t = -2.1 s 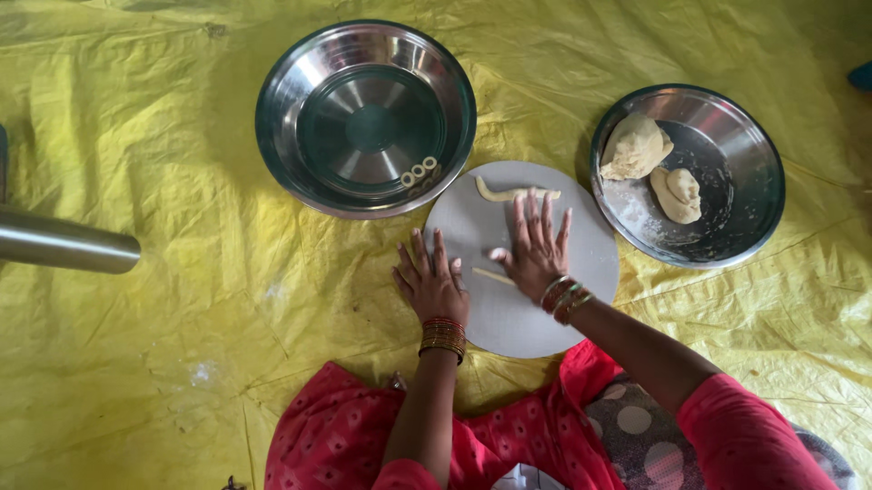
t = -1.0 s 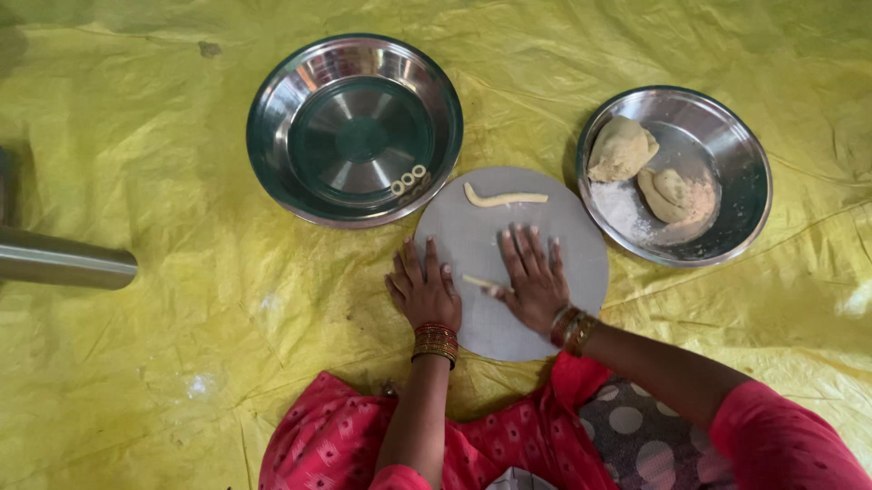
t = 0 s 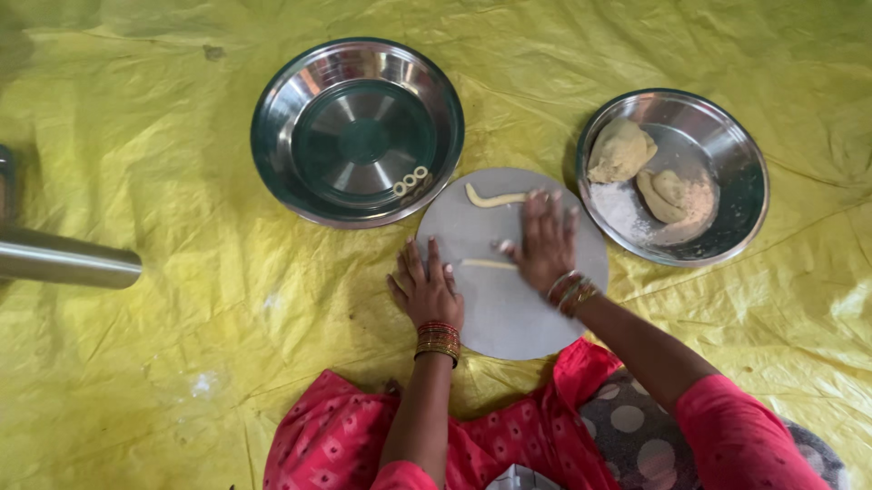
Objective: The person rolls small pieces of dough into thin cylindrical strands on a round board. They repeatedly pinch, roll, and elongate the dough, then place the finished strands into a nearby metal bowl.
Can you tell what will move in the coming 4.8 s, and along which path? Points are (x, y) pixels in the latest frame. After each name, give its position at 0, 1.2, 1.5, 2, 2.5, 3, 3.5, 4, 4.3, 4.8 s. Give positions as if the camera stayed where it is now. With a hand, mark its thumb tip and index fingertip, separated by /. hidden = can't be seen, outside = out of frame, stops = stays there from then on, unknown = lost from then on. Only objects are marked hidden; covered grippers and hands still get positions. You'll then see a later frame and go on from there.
thin straight dough strand: (508, 267) (508, 305) (510, 300) (516, 257) (523, 241) (515, 252) (504, 266) (511, 255) (503, 276) (505, 260)
right hand: (497, 249)/(528, 196) (495, 290)/(519, 230) (495, 290)/(517, 227) (518, 247)/(546, 192) (504, 268)/(545, 221) (494, 292)/(534, 242) (486, 321)/(516, 265) (469, 264)/(497, 220) (451, 301)/(478, 254) (455, 264)/(488, 224)

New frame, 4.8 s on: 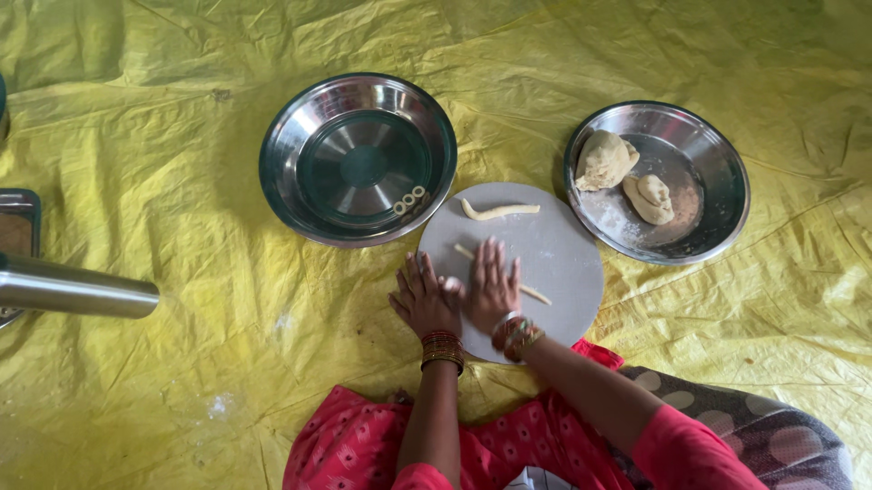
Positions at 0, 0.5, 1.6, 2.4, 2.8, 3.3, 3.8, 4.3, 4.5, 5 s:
thin straight dough strand: (503, 275) (502, 271) (508, 263) (494, 291) (494, 294) (496, 290) (501, 287) stops
right hand: (454, 281)/(484, 242) (449, 273)/(482, 239) (442, 273)/(464, 234) (553, 328)/(564, 301) (533, 322)/(537, 299) (544, 307)/(542, 302) (548, 295)/(544, 287) (557, 288)/(552, 284) (564, 284)/(559, 274) (512, 315)/(533, 264)

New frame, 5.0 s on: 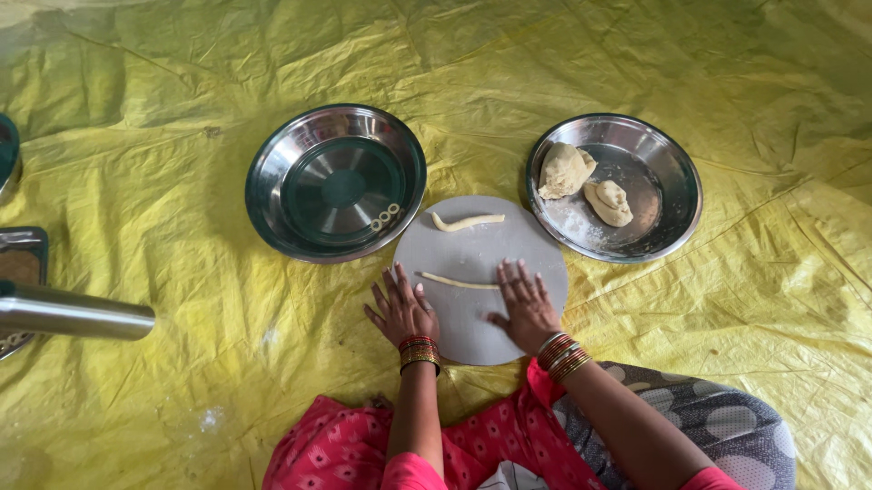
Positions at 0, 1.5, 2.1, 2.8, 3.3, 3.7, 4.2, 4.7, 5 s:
left hand: (417, 285)/(396, 264) (477, 299)/(456, 264) (481, 298)/(457, 262) (476, 296)/(451, 264) (473, 295)/(456, 264) (475, 296)/(456, 265) (480, 297)/(458, 262) (472, 299)/(447, 270) (478, 259)/(453, 227)
right hand: (482, 315)/(499, 265) (492, 295)/(523, 253) (491, 298)/(520, 255) (492, 300)/(519, 256) (491, 302)/(517, 258) (490, 302)/(517, 258) (490, 300)/(518, 257) (501, 279)/(530, 245) (507, 266)/(541, 235)

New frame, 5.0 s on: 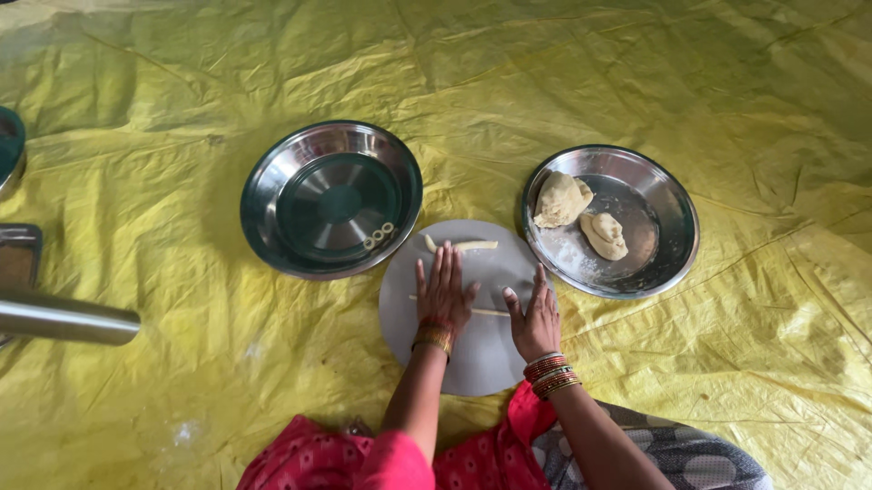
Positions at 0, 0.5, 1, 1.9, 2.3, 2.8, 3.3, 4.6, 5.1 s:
thin straight dough strand: (473, 310) (469, 337) (481, 307) (485, 333) (477, 336) (481, 339) (480, 313) (479, 331) (487, 321)
left hand: (477, 282)/(455, 247) (478, 336)/(454, 293) (494, 280)/(468, 241) (499, 339)/(479, 290) (482, 319)/(467, 272) (485, 327)/(469, 279) (491, 266)/(460, 227) (481, 308)/(467, 262) (503, 327)/(480, 275)

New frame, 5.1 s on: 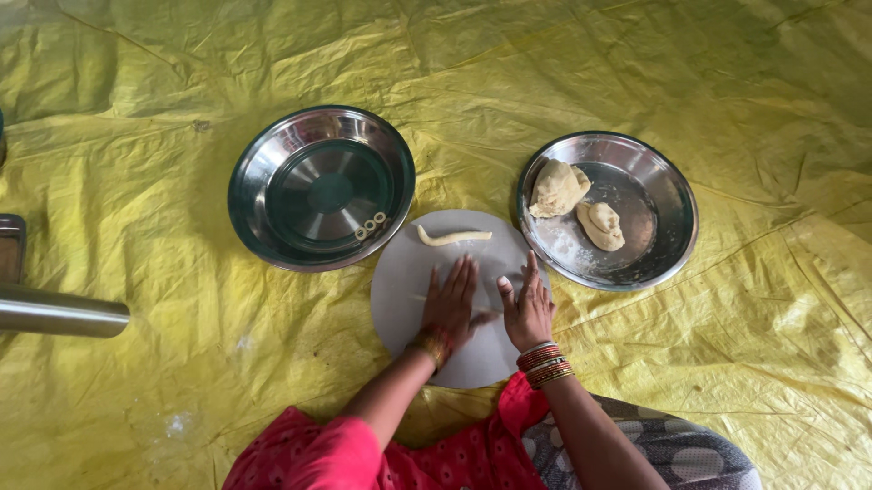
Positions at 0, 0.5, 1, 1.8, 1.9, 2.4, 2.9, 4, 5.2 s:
thin straight dough strand: (480, 310) (480, 289) (480, 303) (477, 322) (480, 306) (477, 329) (482, 318) (488, 328) (484, 332)
left hand: (496, 316)/(471, 263) (500, 270)/(468, 225) (499, 311)/(471, 260) (522, 330)/(496, 275) (528, 300)/(503, 250) (526, 339)/(497, 284) (528, 319)/(510, 266) (504, 288)/(480, 242) (471, 312)/(451, 267)
right hand: (500, 281)/(535, 253) (498, 282)/(534, 252) (497, 281)/(533, 252) (535, 262)/(566, 239) (538, 261)/(571, 237) (545, 259)/(576, 237) (538, 260)/(569, 238) (519, 269)/(554, 244) (509, 273)/(544, 246)

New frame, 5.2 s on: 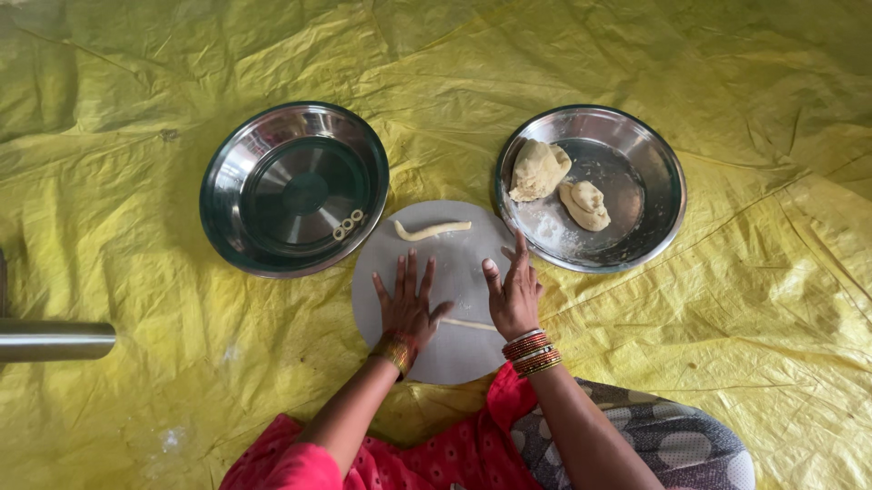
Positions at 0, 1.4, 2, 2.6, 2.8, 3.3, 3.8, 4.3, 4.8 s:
thin straight dough strand: (466, 323) (489, 294) stops
left hand: (454, 302)/(431, 257) (419, 397)/(417, 344) (411, 363)/(413, 334) (491, 418)/(480, 414) (531, 440)/(511, 432) (505, 454)/(493, 446) (487, 450)/(538, 413) (535, 451)/(502, 445) (492, 430)/(453, 391)
right hand: (485, 261)/(522, 229) (449, 401)/(442, 344) (456, 393)/(437, 341) (466, 370)/(445, 342) (465, 364)/(445, 334) (480, 371)/(462, 350) (476, 361)/(466, 316) (522, 306)/(512, 293) (433, 340)/(451, 289)

